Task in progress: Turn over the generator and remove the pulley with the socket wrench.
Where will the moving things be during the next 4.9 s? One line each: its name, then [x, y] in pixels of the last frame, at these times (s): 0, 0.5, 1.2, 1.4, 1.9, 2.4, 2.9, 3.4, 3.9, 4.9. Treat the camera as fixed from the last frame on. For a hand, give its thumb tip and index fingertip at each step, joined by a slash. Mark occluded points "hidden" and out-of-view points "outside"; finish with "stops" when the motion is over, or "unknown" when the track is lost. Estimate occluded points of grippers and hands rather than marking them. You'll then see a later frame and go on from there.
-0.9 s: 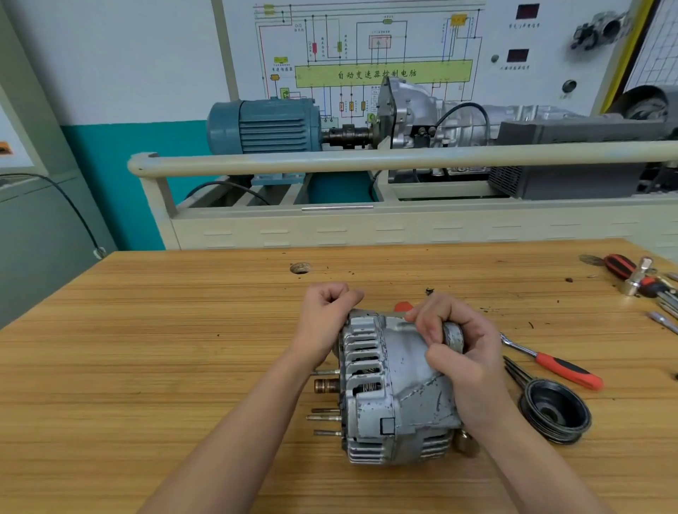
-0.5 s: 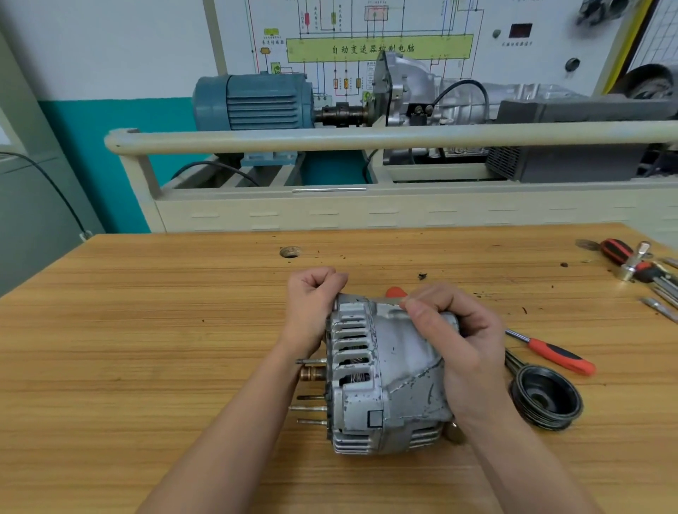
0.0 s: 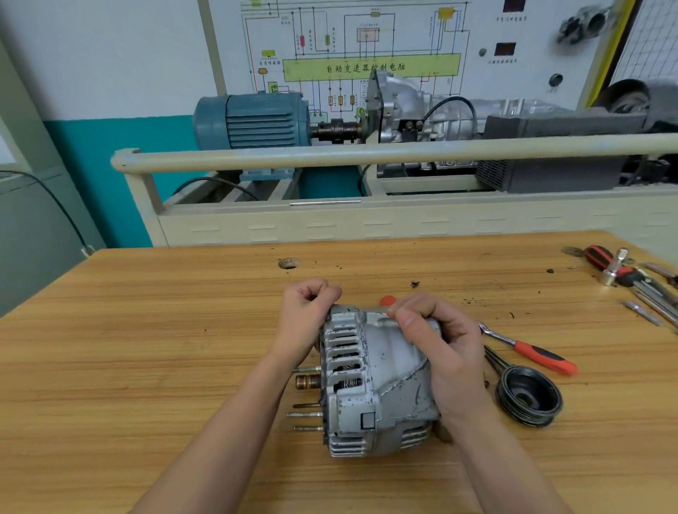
left hand: [337, 288]/[332, 312] [323, 329]/[323, 291] [367, 439]/[337, 296] [368, 432]/[338, 293] [383, 300]/[385, 291] [368, 269]/[355, 311] [353, 280]/[333, 317] [352, 274]/[332, 304] [342, 279]/[330, 303] [347, 282]/[338, 307]
right hand: [401, 314]/[395, 330] [384, 324]/[387, 318] [385, 323]/[377, 299] [389, 319]/[380, 297] [393, 356]/[377, 316] [393, 334]/[389, 328] [403, 304]/[406, 345] [406, 313]/[403, 349] [414, 293]/[409, 347] [410, 295]/[407, 348]

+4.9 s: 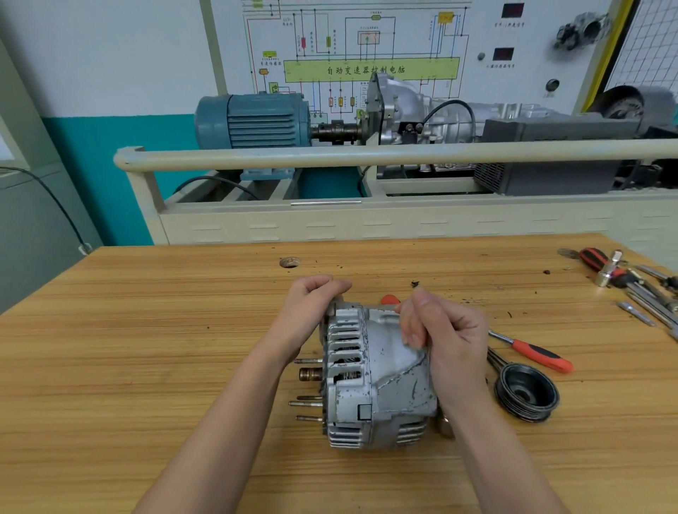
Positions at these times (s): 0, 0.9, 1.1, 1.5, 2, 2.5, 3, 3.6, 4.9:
left hand: [351, 280]/[342, 305] [373, 299]/[366, 301] [373, 279]/[362, 314] [351, 290]/[362, 301] [352, 288]/[362, 300] [353, 284]/[356, 306] [360, 288]/[356, 315] [345, 283]/[357, 308] [361, 321]/[362, 294]
right hand: [415, 292]/[411, 343] [418, 297]/[412, 344] [415, 296]/[414, 346] [419, 295]/[411, 343] [417, 294]/[411, 341] [399, 297]/[402, 333] [390, 304]/[406, 333] [409, 294]/[409, 336] [405, 308]/[390, 293]

